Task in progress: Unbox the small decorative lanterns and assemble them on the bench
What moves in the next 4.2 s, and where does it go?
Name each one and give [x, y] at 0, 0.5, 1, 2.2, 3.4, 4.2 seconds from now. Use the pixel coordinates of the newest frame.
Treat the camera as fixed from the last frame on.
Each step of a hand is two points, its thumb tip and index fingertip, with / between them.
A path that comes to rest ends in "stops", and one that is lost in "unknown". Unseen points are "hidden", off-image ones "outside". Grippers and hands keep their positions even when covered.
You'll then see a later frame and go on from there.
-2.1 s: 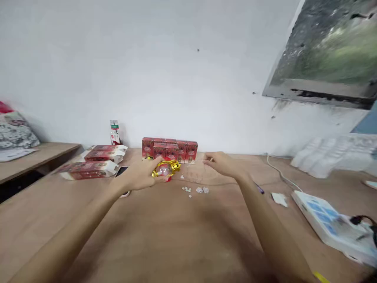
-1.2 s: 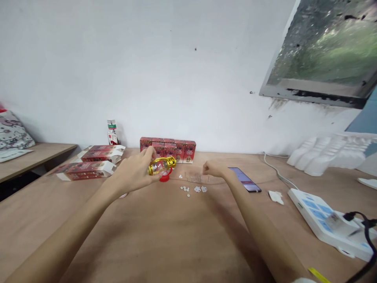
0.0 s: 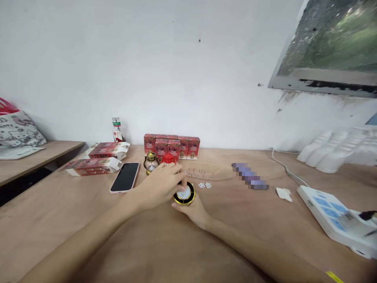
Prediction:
shiny gold lantern: [184, 195] [221, 167] [204, 178] [198, 188] [206, 182] hidden
left hand: [182, 185]/[182, 189] [187, 168]/[188, 169] [183, 172]/[188, 169] [195, 185]/[195, 188] [195, 182]/[197, 182] [184, 182]/[183, 183]
right hand: [172, 203]/[174, 188] [214, 171]/[218, 168] [195, 182]/[199, 177] [188, 192]/[192, 184] [198, 182]/[202, 177] unknown

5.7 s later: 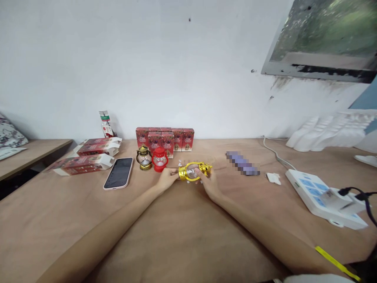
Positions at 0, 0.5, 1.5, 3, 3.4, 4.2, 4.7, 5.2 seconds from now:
shiny gold lantern: [194, 171] [194, 171] [193, 173] [193, 172] [193, 173] [193, 172] [200, 169] [203, 163]
right hand: [195, 169]/[198, 167] [196, 168]/[199, 167] [194, 171]/[199, 169] [197, 169]/[199, 168] [197, 170]/[200, 168] [198, 167]/[200, 167] [212, 161]/[206, 167] [212, 156]/[212, 159]

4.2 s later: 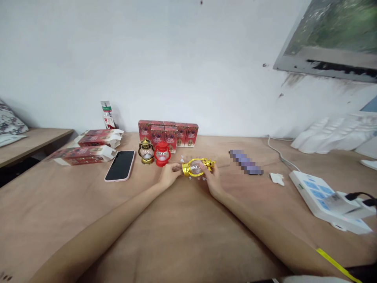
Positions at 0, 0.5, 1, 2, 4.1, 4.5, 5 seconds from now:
shiny gold lantern: [197, 167] [204, 165] [208, 159] [176, 160] [170, 150] stops
red lantern box: [191, 135] [191, 135] [191, 135] [191, 135] [195, 136] [171, 167] [162, 171]
left hand: [183, 173]/[185, 170] [187, 176]/[186, 173] [182, 171]/[185, 171] [192, 197]/[192, 197] [167, 206]/[169, 212] [174, 183]/[174, 174] [167, 176]/[168, 173]
right hand: [201, 163]/[203, 163] [216, 157]/[208, 163] [216, 152]/[215, 155] [175, 160]/[173, 150] [202, 137]/[207, 130] [193, 168]/[193, 157] [193, 170]/[188, 160]

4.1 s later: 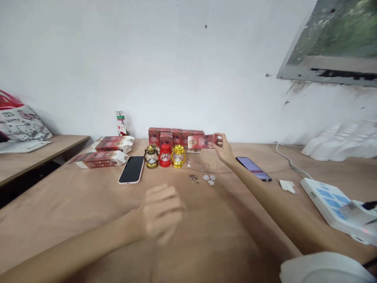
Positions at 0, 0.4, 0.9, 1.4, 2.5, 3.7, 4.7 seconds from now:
red lantern box: [202, 142] [180, 171] [172, 175] [167, 173] [152, 169] [163, 187] hidden
left hand: [178, 207]/[179, 212] [183, 186]/[183, 178] [176, 179]/[177, 177] [171, 176]/[172, 176] [155, 180]/[144, 159] [163, 198]/[170, 182] unknown
right hand: [209, 143]/[214, 136] [201, 172]/[200, 162] [201, 175]/[196, 165] [192, 177]/[190, 184] [184, 157]/[185, 162] [185, 198]/[183, 186] [186, 203]/[179, 195]

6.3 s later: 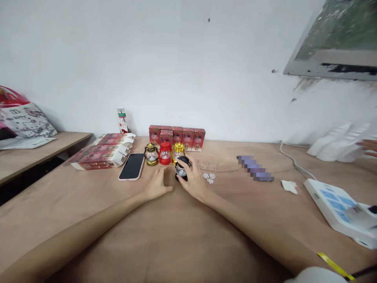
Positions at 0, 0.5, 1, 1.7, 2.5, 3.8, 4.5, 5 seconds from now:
black lantern: [182, 169] [174, 174] [175, 175] [178, 179] [169, 169] [172, 191] [171, 188] [171, 188]
left hand: [172, 189]/[171, 168] [177, 184]/[171, 177] [176, 181]/[173, 174] [177, 183]/[175, 178] [169, 172]/[164, 168] [177, 190]/[180, 183] [172, 190]/[178, 183] [172, 190]/[177, 183]
right hand: [179, 175]/[177, 162] [187, 180]/[184, 180] [203, 167]/[200, 169] [194, 167]/[193, 171] [221, 164]/[222, 166] [180, 192]/[181, 192] [192, 161]/[190, 164] [193, 161]/[186, 162]

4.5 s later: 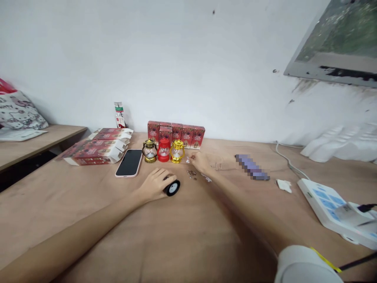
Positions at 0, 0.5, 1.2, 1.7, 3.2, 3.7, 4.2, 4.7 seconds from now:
black lantern: [169, 186] [169, 185] [169, 185] [169, 183] [166, 178] [167, 178] [171, 182] [172, 183]
left hand: [170, 188]/[176, 180] [170, 188]/[175, 181] [171, 185]/[175, 177] [171, 183]/[173, 175] [170, 181]/[170, 171] [172, 182]/[170, 173] [177, 187]/[173, 176] [175, 185]/[173, 178]
right hand: [190, 158]/[188, 161] [191, 158]/[184, 159] [182, 181]/[181, 181] [175, 186]/[175, 185] [202, 174]/[202, 173] [200, 170]/[199, 171] [181, 183]/[177, 183] [181, 182]/[180, 185]

